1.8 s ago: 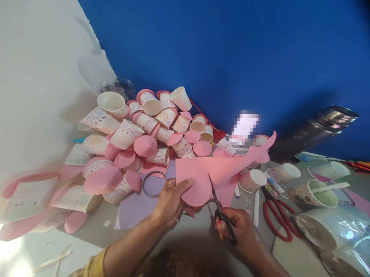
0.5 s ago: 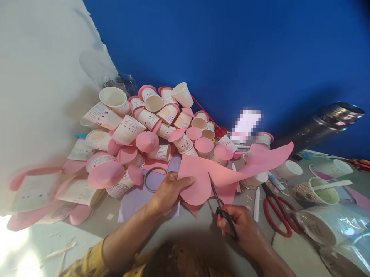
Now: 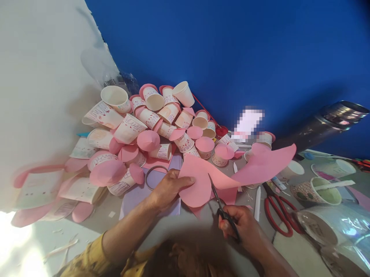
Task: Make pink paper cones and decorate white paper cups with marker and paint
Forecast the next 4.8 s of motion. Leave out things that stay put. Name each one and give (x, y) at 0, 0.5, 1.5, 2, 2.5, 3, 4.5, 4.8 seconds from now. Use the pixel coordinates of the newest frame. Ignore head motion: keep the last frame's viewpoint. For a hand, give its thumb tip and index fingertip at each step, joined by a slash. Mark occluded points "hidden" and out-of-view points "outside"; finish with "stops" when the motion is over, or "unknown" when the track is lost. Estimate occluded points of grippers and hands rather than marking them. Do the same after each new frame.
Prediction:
black-handled scissors: (221, 209) (221, 211) (221, 218) (221, 219) (220, 222) (219, 225) (220, 217) (220, 216)
pink paper sheet: (249, 170) (256, 173) (257, 190) (254, 194) (252, 193) (247, 191) (244, 182) (244, 182)
pink paper circle: hidden hidden (191, 196) (190, 200) (189, 204) (186, 210) (193, 194) (193, 195)
left hand: (200, 180)/(197, 186) (199, 180)/(195, 187) (196, 187)/(188, 195) (196, 190)/(179, 196) (196, 196)/(176, 197) (196, 204)/(173, 199) (198, 185)/(196, 190) (199, 186)/(195, 193)
right hand: (215, 222)/(222, 231) (213, 222)/(225, 231) (216, 230)/(226, 237) (217, 234)/(227, 237) (216, 236)/(225, 239) (218, 245)/(224, 248) (215, 231)/(223, 242) (215, 231)/(223, 241)

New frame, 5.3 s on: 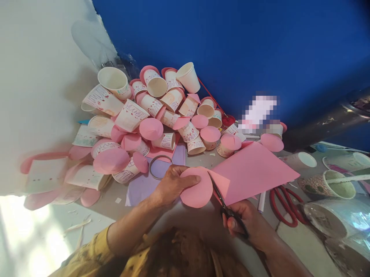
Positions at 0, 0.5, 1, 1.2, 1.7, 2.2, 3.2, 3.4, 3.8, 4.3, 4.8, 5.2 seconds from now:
black-handled scissors: (224, 207) (225, 210) (226, 211) (226, 212) (225, 213) (225, 214) (224, 216) (223, 216) (222, 217) (216, 227) stops
pink paper circle: (196, 187) (195, 190) (193, 191) (193, 192) (191, 195) (191, 200) (190, 202) (190, 204) (187, 205) (175, 218) (174, 223) (174, 222)
left hand: (203, 179)/(196, 186) (202, 182)/(195, 189) (201, 183)/(190, 189) (201, 184)/(190, 190) (200, 189)/(190, 193) (202, 195)/(184, 192) (200, 198)/(198, 200) (202, 202)/(199, 203) (199, 204)/(196, 204) (189, 217)/(187, 215) (190, 224)/(189, 221) (188, 223)/(187, 221)
right hand: (220, 223)/(227, 230) (220, 226)/(229, 232) (221, 227)/(231, 234) (221, 228)/(229, 234) (221, 232)/(232, 235) (221, 234)/(231, 236) (221, 240)/(230, 240) (220, 239)/(231, 240) (219, 244)/(228, 242) (215, 258)/(222, 254) (217, 259)/(225, 254) (214, 256)/(227, 255)

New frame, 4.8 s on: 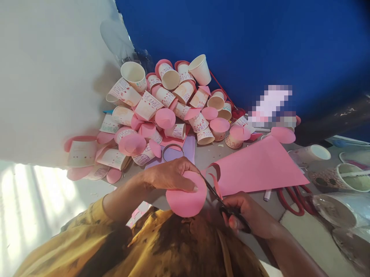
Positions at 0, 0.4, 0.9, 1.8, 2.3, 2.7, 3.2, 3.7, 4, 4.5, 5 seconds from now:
black-handled scissors: (223, 205) (223, 206) (246, 192) (244, 232) (230, 218) (239, 213) (233, 189) (237, 191) (228, 219) (212, 204) (204, 214)
pink paper sheet: (260, 166) (260, 166) (260, 166) (260, 166) (260, 166) (260, 166) (249, 177) (242, 179) (237, 198) (226, 201) (227, 200)
pink paper circle: (186, 195) (186, 194) (201, 182) (200, 186) (197, 197) (198, 185) (198, 174) (186, 190) (188, 191) (181, 202) (176, 201)
small pink paper scrap: hidden hidden hidden hidden (212, 197) (197, 204) (178, 214) stops
left hand: (200, 195)/(199, 195) (198, 194)/(197, 195) (205, 179)/(203, 184) (200, 186)/(209, 189) (201, 200)/(210, 206) unknown
right hand: (222, 226)/(230, 227) (220, 225)/(232, 228) (268, 209)/(244, 218) (261, 241)/(243, 261) (236, 226)/(230, 240) (243, 213)/(231, 230) (235, 188)/(229, 203) (242, 191)/(230, 203) (231, 219)/(227, 240) (216, 207)/(215, 221) (209, 215)/(207, 235)

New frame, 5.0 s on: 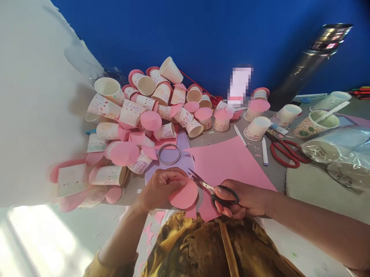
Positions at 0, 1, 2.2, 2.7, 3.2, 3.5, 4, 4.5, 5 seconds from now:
black-handled scissors: (213, 192) (239, 136) (236, 137) (233, 142) (233, 143) (233, 144) (233, 148) (233, 151) (233, 151)
pink paper sheet: (228, 171) (240, 150) (240, 146) stops
pink paper circle: (184, 193) (200, 155) (213, 130) (211, 132) (210, 135) (209, 134) (209, 139) (208, 142) (207, 141)
left hand: (187, 182)/(188, 185) (200, 146)/(199, 150) (214, 127)/(211, 126) (213, 129)/(209, 122) (211, 131)/(208, 123) (210, 131)/(210, 125) (210, 138)/(211, 136) (207, 142)/(207, 140) (206, 141)/(208, 139)
right hand: (216, 188)/(222, 213) (235, 146)/(224, 149) (243, 135)/(230, 156) (238, 141)/(231, 162) (237, 143)/(232, 163) (233, 147)/(232, 163) (238, 149)/(234, 167) (238, 153)/(237, 169) (238, 153)/(237, 170)

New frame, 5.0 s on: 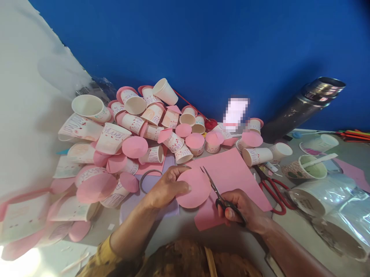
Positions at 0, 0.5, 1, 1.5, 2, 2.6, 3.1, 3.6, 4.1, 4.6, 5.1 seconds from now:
black-handled scissors: (220, 199) (221, 200) (229, 189) (222, 191) (217, 197) (217, 196) (216, 196) (217, 196) (223, 191) (219, 196) (218, 196)
pink paper circle: (193, 189) (192, 189) (203, 201) (197, 186) (192, 179) (192, 180) (192, 181) (193, 180) (194, 183) stops
left hand: (192, 190)/(195, 184) (191, 190)/(195, 184) (205, 201)/(207, 197) (204, 179)/(198, 171) (199, 173)/(191, 171) (198, 173)/(193, 168) (199, 173)/(193, 168) (199, 172)/(193, 168) (202, 175)/(197, 171) stops
right hand: (224, 214)/(223, 219) (223, 214)/(225, 219) (216, 203)/(222, 202) (222, 197)/(217, 210) (220, 207)/(218, 217) (211, 206)/(220, 216) (211, 207)/(218, 215) (213, 205)/(221, 216) (228, 201)/(221, 212) (224, 207)/(218, 218) (221, 208)/(220, 219)

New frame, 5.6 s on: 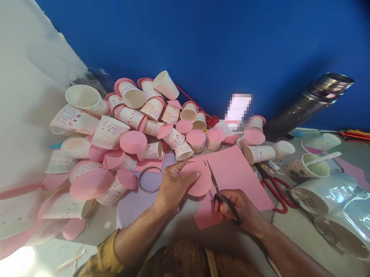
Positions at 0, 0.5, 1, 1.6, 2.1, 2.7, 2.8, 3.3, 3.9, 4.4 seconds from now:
black-handled scissors: (219, 194) (219, 193) (219, 194) (221, 194) (222, 193) (225, 195) (224, 195) (223, 197) (224, 194) (234, 186)
pink paper circle: (195, 179) (196, 179) (196, 180) (197, 185) (198, 186) (198, 187) (197, 187) (196, 188) (197, 188) (209, 196)
left hand: (203, 172)/(202, 165) (202, 172)/(202, 164) (203, 173)/(202, 165) (203, 178)/(204, 172) (207, 180)/(202, 173) (208, 180)/(203, 173) (208, 180)/(203, 174) (206, 181)/(203, 176) (206, 182)/(203, 175) (215, 191)/(214, 181)
right hand: (218, 206)/(219, 214) (219, 205)/(220, 215) (219, 205)/(220, 215) (223, 205)/(222, 215) (229, 206)/(221, 217) (236, 209)/(224, 219) (235, 209)/(224, 219) (228, 211)/(227, 219) (225, 204)/(225, 214) (217, 198)/(230, 202)

